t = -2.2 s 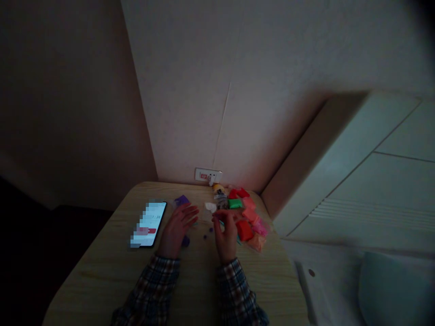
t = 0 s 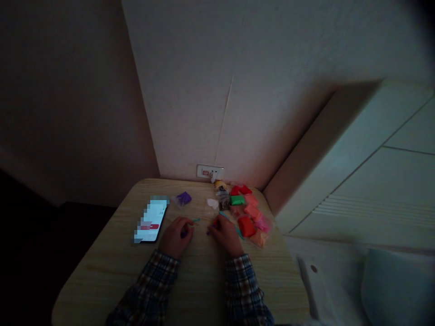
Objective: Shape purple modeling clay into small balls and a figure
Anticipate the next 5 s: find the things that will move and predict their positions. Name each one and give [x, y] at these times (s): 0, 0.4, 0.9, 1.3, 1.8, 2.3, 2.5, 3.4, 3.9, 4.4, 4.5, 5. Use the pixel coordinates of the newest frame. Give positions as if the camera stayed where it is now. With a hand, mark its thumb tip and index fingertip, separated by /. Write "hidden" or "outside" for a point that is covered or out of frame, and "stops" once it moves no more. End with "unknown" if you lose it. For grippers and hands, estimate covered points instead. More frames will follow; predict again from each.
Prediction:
purple clay lump: [184, 233] [186, 234] [187, 232] [186, 229] [192, 226] [195, 223] [194, 224] [195, 223] [193, 224] stops
right hand: [213, 226]/[213, 226] [216, 222]/[213, 222] [204, 226]/[203, 225] [206, 227]/[203, 226] [196, 229]/[192, 226] [198, 226]/[199, 225] [200, 225]/[200, 226] [201, 225]/[200, 224] [198, 229]/[196, 225] [199, 227]/[199, 229] [199, 226]/[199, 228] [200, 226]/[196, 224]

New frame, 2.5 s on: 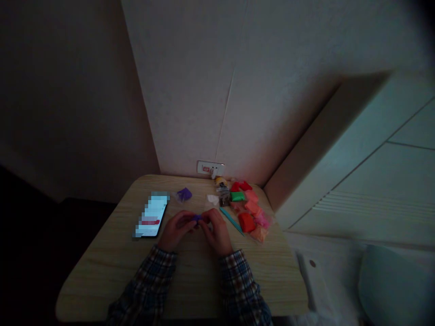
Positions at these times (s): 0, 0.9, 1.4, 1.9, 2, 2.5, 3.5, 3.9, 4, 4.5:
purple clay lump: [195, 219] [196, 219] [194, 220] [194, 221] [193, 221] [192, 220] [190, 224] stops
small purple clay ball: hidden hidden hidden hidden hidden [200, 220] [220, 210] [219, 209] [217, 211] [202, 214]
left hand: [196, 223]/[194, 217] [196, 221]/[193, 218] [196, 222]/[191, 219] [196, 223]/[193, 217] [196, 223]/[195, 216] [197, 223]/[195, 217] [194, 224]/[197, 221] [194, 226]/[198, 221] [195, 226]/[197, 217] [183, 206]/[190, 198]
right hand: [200, 220]/[200, 222] [201, 221]/[200, 220] [199, 225]/[197, 221] [199, 222]/[200, 224] [200, 222]/[199, 223] [201, 221]/[197, 220] [222, 209]/[220, 206] [222, 208]/[218, 209] [221, 209]/[217, 213] [206, 216]/[203, 211]

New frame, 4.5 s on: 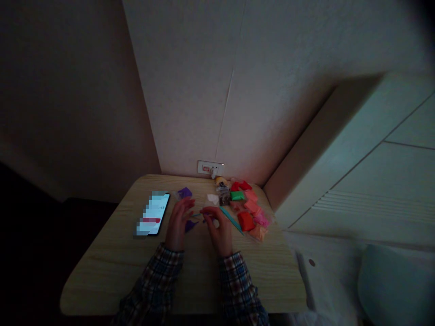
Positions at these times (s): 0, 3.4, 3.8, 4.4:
right hand: [206, 214]/[203, 209] [163, 240]/[171, 201] [165, 239]/[172, 200] [174, 228]/[184, 193]

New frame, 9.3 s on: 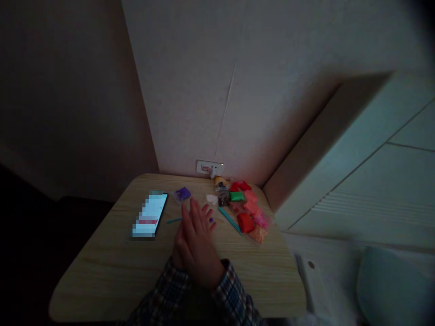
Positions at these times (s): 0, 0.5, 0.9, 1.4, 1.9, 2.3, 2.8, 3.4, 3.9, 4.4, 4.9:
small purple clay ball: hidden hidden hidden hidden hidden hidden [198, 225] hidden hidden hidden [210, 219]
right hand: [179, 232]/[184, 201] [170, 234]/[180, 200] [177, 229]/[185, 198] [194, 221]/[202, 197] [182, 237]/[184, 227] [190, 230]/[192, 230] [199, 227]/[197, 219] [196, 230]/[192, 222] [195, 230]/[191, 222] [199, 229]/[194, 223] [211, 220]/[208, 218]

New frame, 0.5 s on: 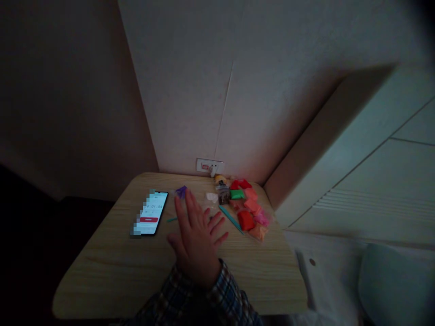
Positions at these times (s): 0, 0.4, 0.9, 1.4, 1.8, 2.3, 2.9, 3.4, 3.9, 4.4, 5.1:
small purple clay ball: hidden hidden hidden hidden hidden [197, 224] hidden hidden hidden [209, 218] [211, 220]
right hand: [169, 234]/[178, 199] [176, 228]/[184, 197] [193, 221]/[201, 197] [182, 236]/[184, 226] [189, 230]/[192, 229] [199, 226]/[196, 219] [195, 230]/[191, 221] [195, 230]/[191, 221] [198, 229]/[194, 222] [210, 219]/[207, 217] [212, 219]/[210, 218]

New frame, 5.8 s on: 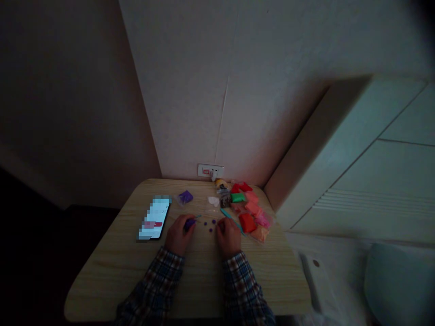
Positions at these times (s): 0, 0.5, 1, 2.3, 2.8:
purple clay lump: [190, 224] [195, 226] [196, 226] stops
left hand: [194, 224]/[195, 219] [200, 227]/[198, 218] [201, 228]/[197, 220] [203, 230]/[202, 224] [203, 228]/[202, 226]
right hand: [220, 226]/[218, 225] [210, 227]/[204, 223] [204, 232]/[198, 226] [206, 229]/[205, 231] [206, 228]/[205, 230]

